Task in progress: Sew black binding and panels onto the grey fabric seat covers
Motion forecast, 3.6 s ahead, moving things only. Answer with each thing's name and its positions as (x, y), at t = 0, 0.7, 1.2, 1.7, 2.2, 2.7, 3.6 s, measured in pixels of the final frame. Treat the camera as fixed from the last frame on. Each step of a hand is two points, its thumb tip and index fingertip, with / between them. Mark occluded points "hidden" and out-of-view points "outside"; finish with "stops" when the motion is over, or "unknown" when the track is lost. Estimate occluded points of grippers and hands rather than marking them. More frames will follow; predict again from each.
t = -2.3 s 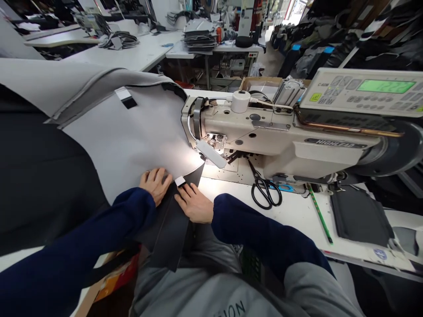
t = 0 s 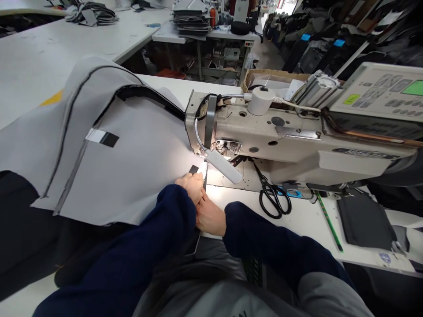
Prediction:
grey fabric seat cover: (106, 163) (106, 153) (108, 153) (109, 149) stops
right hand: (191, 216)/(190, 212) (194, 213)/(189, 207) (189, 213)/(188, 206) (193, 205)/(188, 199) (194, 199)/(193, 195) (182, 230)/(185, 210) (175, 240)/(178, 222)

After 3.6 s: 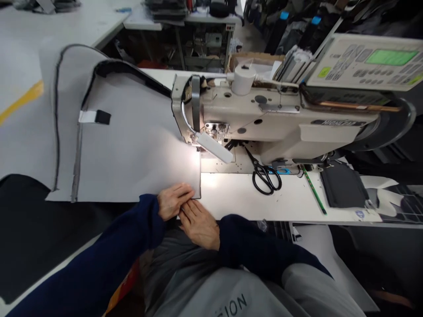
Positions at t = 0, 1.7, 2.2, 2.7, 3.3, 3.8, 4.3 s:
grey fabric seat cover: (98, 144) (104, 126) (106, 119) (91, 119) (72, 162) outside (30, 195)
left hand: (182, 198)/(194, 193) (189, 162)/(195, 161) (192, 153)/(195, 153) (187, 147)/(191, 146) (141, 172)/(145, 171) unknown
right hand: (178, 225)/(178, 209) (177, 177)/(181, 168) (177, 171)/(180, 157) (180, 168)/(181, 156) (189, 161)/(181, 163) (66, 236)/(90, 205) (127, 228)/(122, 206)

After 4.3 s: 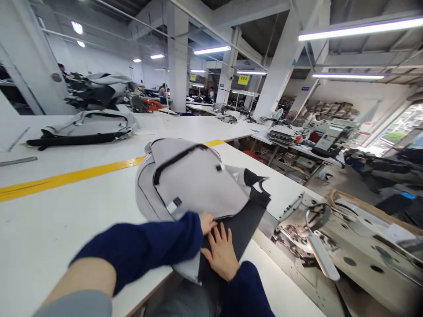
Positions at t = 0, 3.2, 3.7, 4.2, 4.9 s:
grey fabric seat cover: (195, 192) hidden (246, 212) (246, 212) (216, 202)
black fabric panel: hidden hidden outside (207, 251) (210, 280)

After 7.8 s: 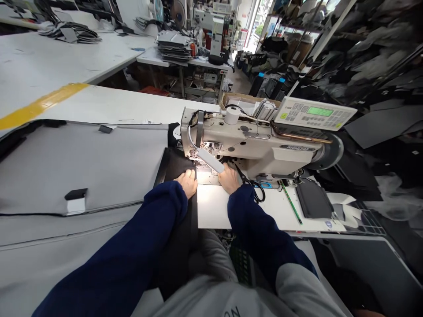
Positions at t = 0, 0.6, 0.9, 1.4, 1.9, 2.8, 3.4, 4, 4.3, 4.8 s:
black fabric panel: (180, 227) (174, 234) (174, 234) (174, 234) (174, 234) (174, 234) (174, 234) (171, 223) (174, 221) (177, 221)
short black strap: hidden (196, 189) (200, 192) (198, 198) (196, 199) (195, 198) (194, 199) (187, 173) (192, 164) hidden
right hand: (222, 172)/(220, 171) (195, 204)/(194, 208) (203, 193)/(203, 196) (206, 193)/(203, 195) (201, 199)/(198, 200) (200, 200)/(198, 203) (199, 197)/(198, 200) (202, 231)/(193, 220) (200, 234)/(190, 232) (192, 230)/(191, 229)

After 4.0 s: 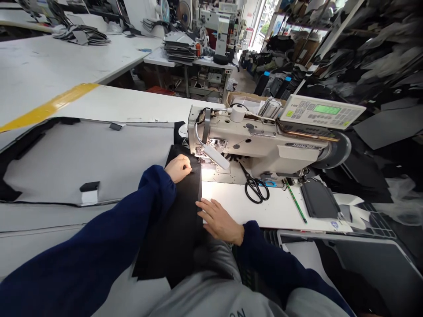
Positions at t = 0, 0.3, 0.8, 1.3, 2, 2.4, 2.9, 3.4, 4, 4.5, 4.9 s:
grey fabric seat cover: (96, 185) (96, 185) (96, 185) (98, 187) (96, 183) (98, 181) (106, 171) (108, 158) (114, 156) (118, 148) (120, 140)
black fabric panel: (178, 216) (180, 214) (183, 215) (189, 217) (184, 210) (182, 192) (182, 178) (182, 157) (182, 162) (183, 155) (182, 150)
short black strap: (192, 170) (197, 162) hidden hidden hidden hidden hidden hidden hidden hidden hidden
left hand: (191, 168)/(189, 172) (194, 165)/(193, 167) (193, 158)/(193, 154) (201, 185)/(196, 173) (188, 198)/(191, 186) (188, 206)/(190, 195) (192, 188)/(191, 188) (197, 176)/(195, 175) (188, 200)/(196, 197) (191, 189)/(196, 188) (193, 180)/(198, 178)
right hand: (206, 227)/(198, 216) (205, 229)/(195, 227) (196, 225)/(195, 224) (194, 234)/(194, 231) (188, 228)/(184, 222) (186, 233)/(184, 230) (190, 215)/(190, 213) (192, 197)/(191, 197) (189, 225)/(187, 206) (187, 209)/(189, 196) (186, 198)/(188, 187)

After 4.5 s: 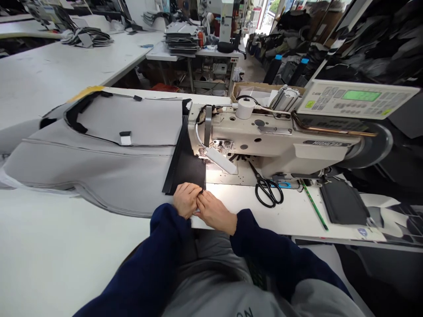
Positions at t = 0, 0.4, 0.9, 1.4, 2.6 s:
grey fabric seat cover: (118, 154) (119, 146) (123, 137) stops
black fabric panel: (185, 158) (184, 152) (184, 143) (184, 148) (184, 148)
left hand: (196, 193)/(202, 191) (198, 182)/(203, 180) (201, 172)/(205, 169) (199, 187)/(204, 184) (200, 206)/(202, 211)
right hand: (193, 214)/(194, 200) (191, 202)/(194, 190) (191, 189)/(194, 179) (239, 164)/(240, 163) (211, 204)/(212, 206)

